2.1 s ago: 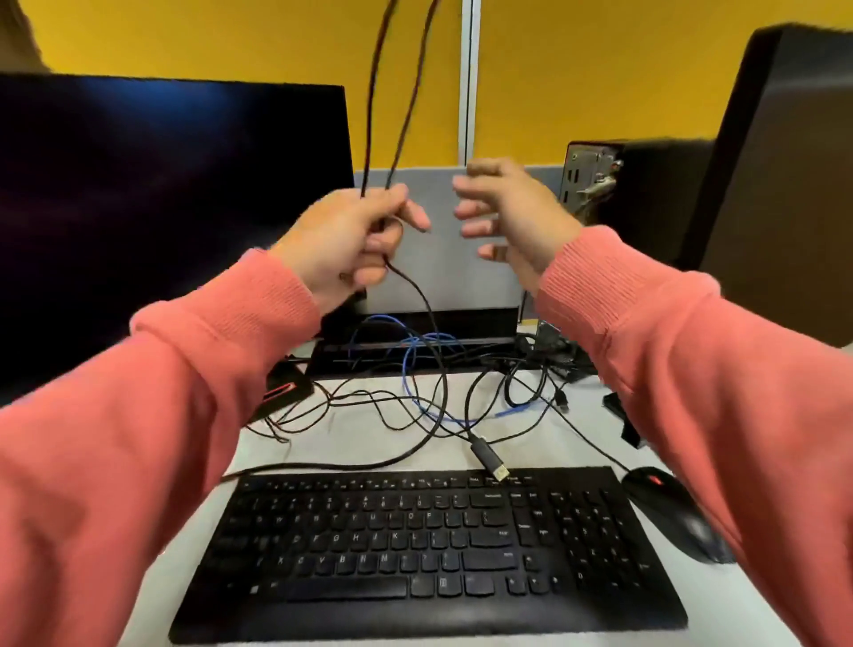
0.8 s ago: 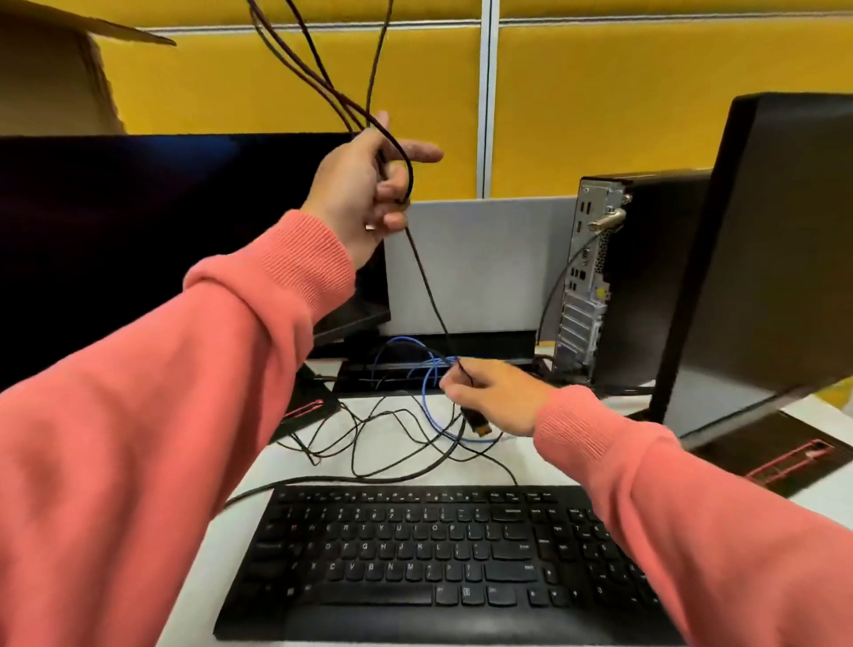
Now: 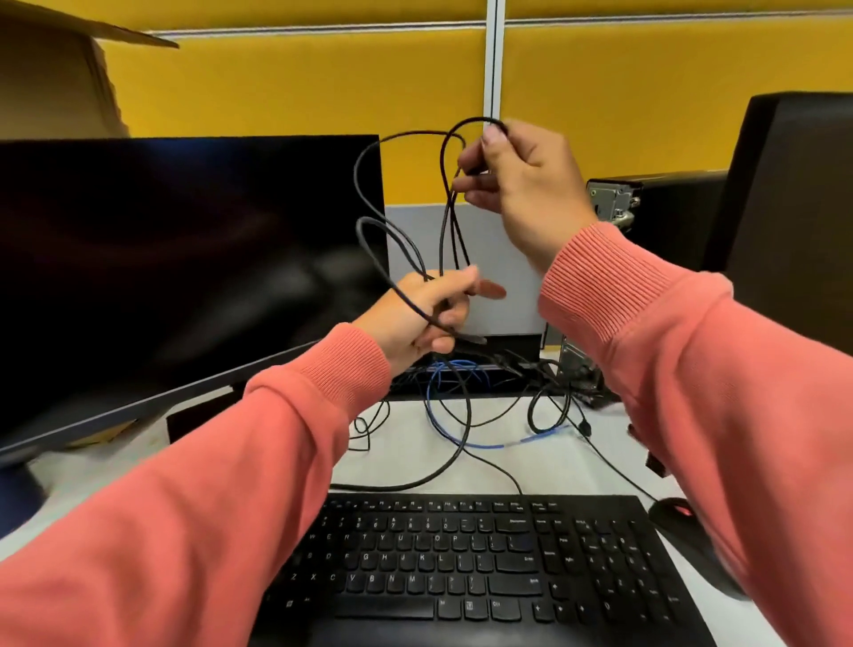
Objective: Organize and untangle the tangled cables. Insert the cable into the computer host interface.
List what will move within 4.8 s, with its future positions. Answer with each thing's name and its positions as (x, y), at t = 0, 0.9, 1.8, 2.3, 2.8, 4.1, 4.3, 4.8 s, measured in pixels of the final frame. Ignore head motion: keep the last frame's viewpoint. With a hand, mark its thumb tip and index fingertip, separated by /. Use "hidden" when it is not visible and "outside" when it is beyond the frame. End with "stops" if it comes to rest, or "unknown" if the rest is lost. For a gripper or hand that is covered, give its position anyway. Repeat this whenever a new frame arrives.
thin black USB cable: (426, 260) (354, 244) (345, 206) (386, 290) (381, 348) (498, 322) (498, 322) (510, 326)
thick black HDMI cable: (420, 483) (420, 483) (442, 487) (429, 476) (422, 476) (432, 473) stops
left hand: (474, 271)/(495, 300) (370, 238)/(395, 247) (345, 204)/(372, 248) (380, 298)/(373, 344) (367, 360)/(339, 397) (517, 321)/(526, 332) (513, 324)/(536, 314) (509, 331)/(526, 323)
right hand: (491, 132)/(469, 164) (452, 317)/(455, 290) (459, 396)/(456, 386) (479, 371)/(470, 356) (482, 351)/(475, 348) (472, 347)/(455, 377) (476, 354)/(458, 382) (482, 358)/(465, 385)

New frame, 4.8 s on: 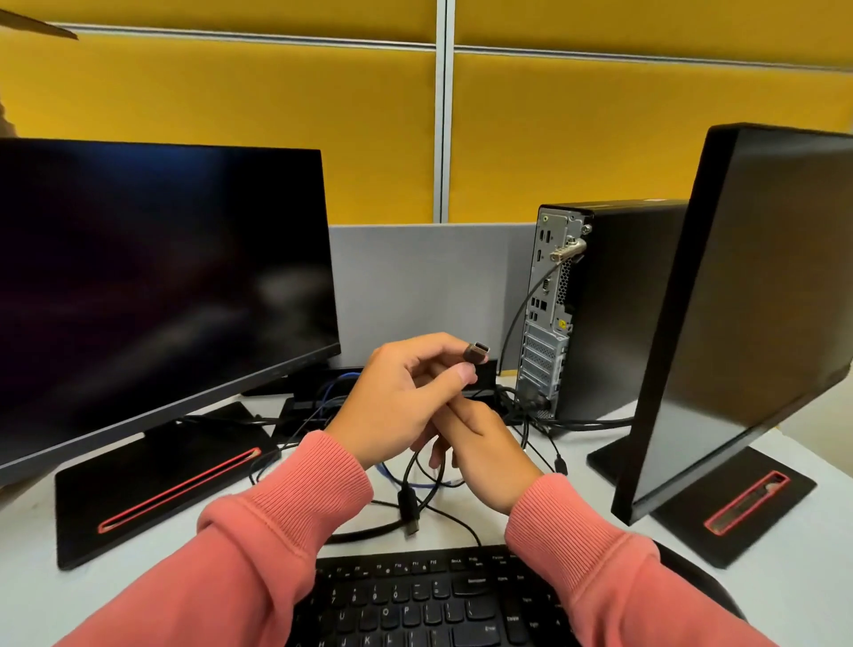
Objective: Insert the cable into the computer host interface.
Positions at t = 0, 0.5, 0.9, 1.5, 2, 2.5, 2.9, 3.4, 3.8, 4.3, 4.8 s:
thin black USB cable: (464, 360) (471, 343) (330, 442) (517, 325) (517, 325) (533, 325) (518, 333) (522, 328) (521, 325) stops
left hand: (462, 367)/(481, 358) (469, 344)/(470, 360) (513, 329)/(511, 341) (515, 319)/(511, 333) (516, 318)/(506, 335) (521, 326)/(519, 326) (511, 335)/(517, 351) (516, 327)/(513, 347) (515, 324)/(511, 345) (518, 320)/(511, 343) (519, 315)/(511, 339)
right hand: (434, 395)/(416, 426) (500, 376)/(490, 350) (567, 298)/(600, 246) (596, 272)/(597, 204) (587, 233)/(582, 205) stops

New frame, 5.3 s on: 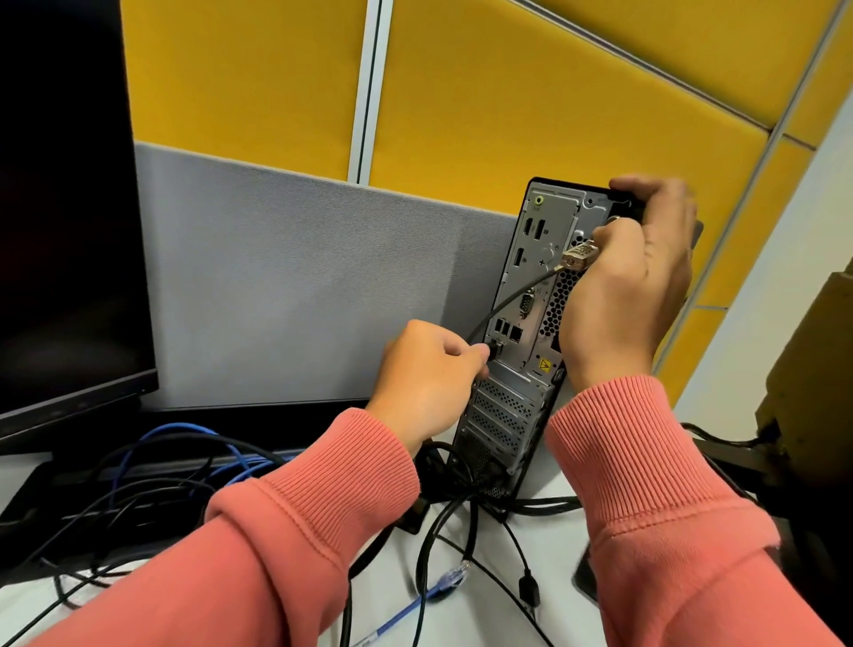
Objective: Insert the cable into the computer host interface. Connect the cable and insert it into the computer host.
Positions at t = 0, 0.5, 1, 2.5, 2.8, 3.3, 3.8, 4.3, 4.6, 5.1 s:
thin black USB cable: (490, 351) (487, 353) (470, 348) (461, 411) (340, 644) (368, 626) stops
thick black HDMI cable: (367, 554) (367, 554) (367, 554) (367, 554) (367, 554) outside outside outside outside outside
left hand: (483, 343)/(485, 376) (475, 337)/(487, 370) (478, 341)/(479, 348) (423, 465)/(451, 388) outside/(338, 519) outside outside/(236, 626) (304, 602)/(332, 546) (339, 604)/(330, 502) (360, 511)/(381, 464)
right hand: (615, 231)/(612, 187) (615, 231)/(612, 187) (615, 231)/(615, 188) (617, 237)/(639, 171) (498, 391)/(562, 275) outside outside (472, 554)/(457, 557) (485, 542)/(472, 528) (484, 554)/(476, 517)

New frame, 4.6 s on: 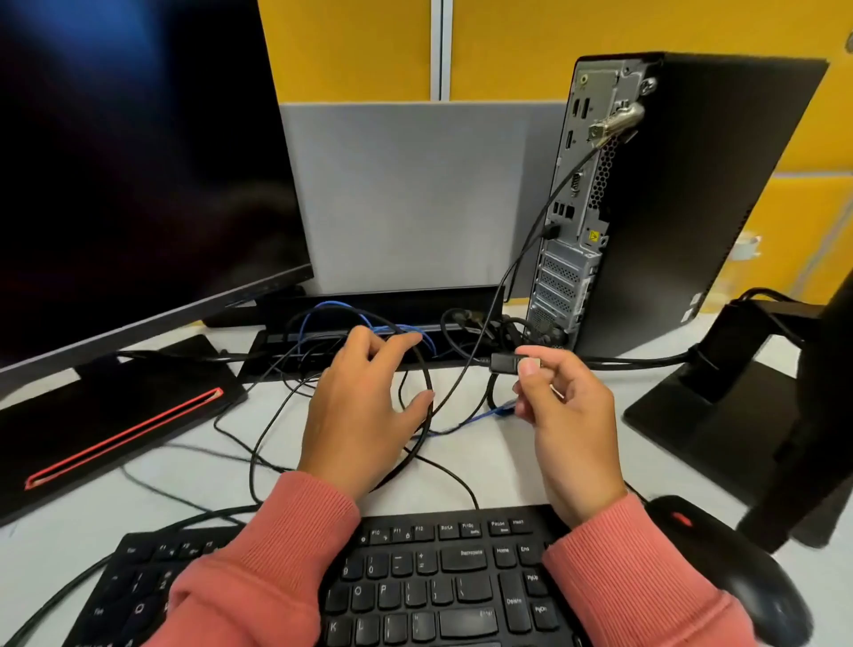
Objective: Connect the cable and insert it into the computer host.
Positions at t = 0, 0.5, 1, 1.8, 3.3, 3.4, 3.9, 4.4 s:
thin black USB cable: (480, 340) (480, 340) (488, 311) (458, 354) stops
thick black HDMI cable: (424, 430) (398, 449) (393, 466) (391, 452) (381, 421) stops
short black display adapter cable: hidden hidden hidden hidden (417, 246) (419, 240) (453, 233) (440, 241)
left hand: (429, 393)/(419, 335) (439, 341)/(455, 318) (426, 367)/(457, 353) (412, 321)/(440, 322) (401, 176)/(404, 158) (403, 172)/(410, 155) (443, 198)/(454, 174) (449, 203)/(459, 184)
right hand: (525, 361)/(515, 352) (527, 371)/(519, 345) (467, 324)/(459, 337) (420, 338)/(428, 291) (507, 270)/(501, 234) (501, 255)/(494, 216) (465, 163)/(453, 130) (475, 170)/(470, 158)

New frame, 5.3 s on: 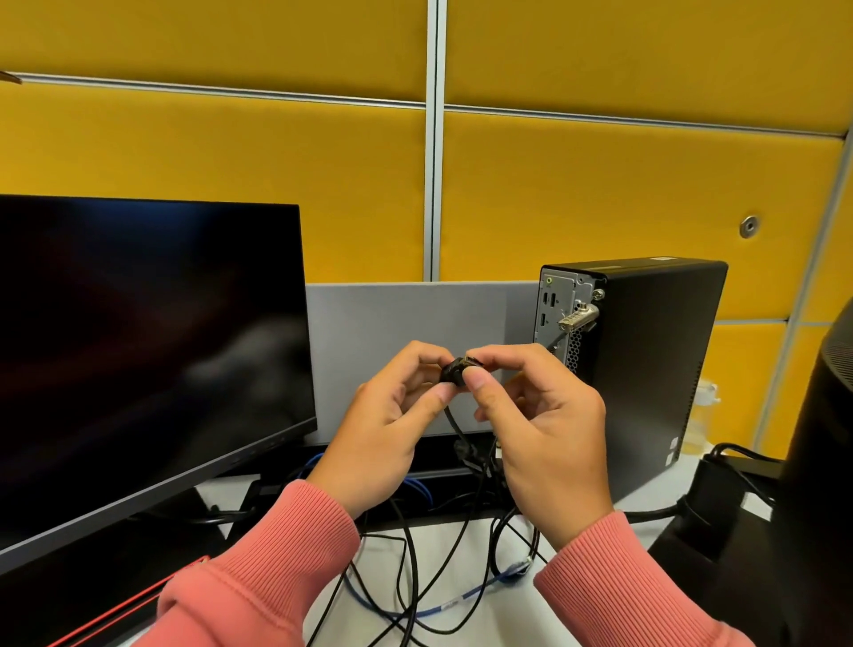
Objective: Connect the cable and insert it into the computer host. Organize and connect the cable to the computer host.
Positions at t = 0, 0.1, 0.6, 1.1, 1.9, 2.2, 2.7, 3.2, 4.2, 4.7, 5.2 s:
short black display adapter cable: (450, 416) (450, 414) (456, 387) (504, 340) (521, 324) (529, 324) (529, 323) (526, 325) (491, 371) stops
left hand: (449, 387)/(460, 374) (448, 385)/(458, 371) (473, 344)/(479, 339) (518, 326)/(520, 327) (525, 314)/(522, 322) (529, 316)/(525, 326) (529, 313)/(525, 320) (524, 330)/(532, 304) outside (330, 616)/(350, 572) (403, 606)/(404, 590)
right hand: (474, 372)/(469, 358) (470, 377)/(468, 355) (602, 255)/(587, 240) (595, 291)/(579, 267) (588, 298)/(575, 270) (588, 298)/(575, 271) (586, 297)/(573, 272) (585, 296)/(575, 270) (489, 586)/(466, 545) outside/(468, 640) (540, 590)/(528, 523)

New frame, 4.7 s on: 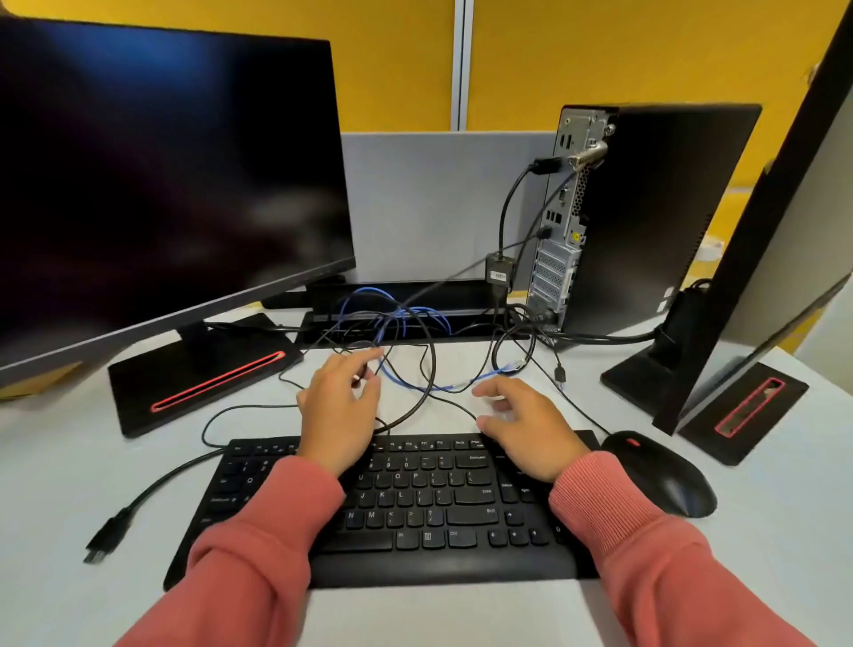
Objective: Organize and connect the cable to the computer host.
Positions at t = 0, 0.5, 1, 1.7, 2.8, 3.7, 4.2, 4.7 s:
thick black HDMI cable: (413, 407) (413, 407) (427, 368) (418, 328) (416, 341) (413, 338) (410, 339) (407, 391)
thin black mouse cable: (576, 407) (576, 407) (576, 407) (576, 407) (554, 299) (594, 379) (547, 329) (585, 369)
left hand: (373, 375)/(386, 348) (424, 373)/(425, 365) (452, 402)/(447, 403) (457, 352)/(457, 364) (441, 348)/(433, 371) (444, 347)/(449, 363) (448, 349)/(450, 365) (425, 289)/(416, 317)
right hand: (479, 420)/(470, 396) (527, 379)/(524, 336) (544, 349)/(536, 367) (487, 359)/(479, 310) (592, 304)/(571, 317) (506, 349)/(515, 278) (593, 307)/(570, 309) (526, 282)/(517, 304)

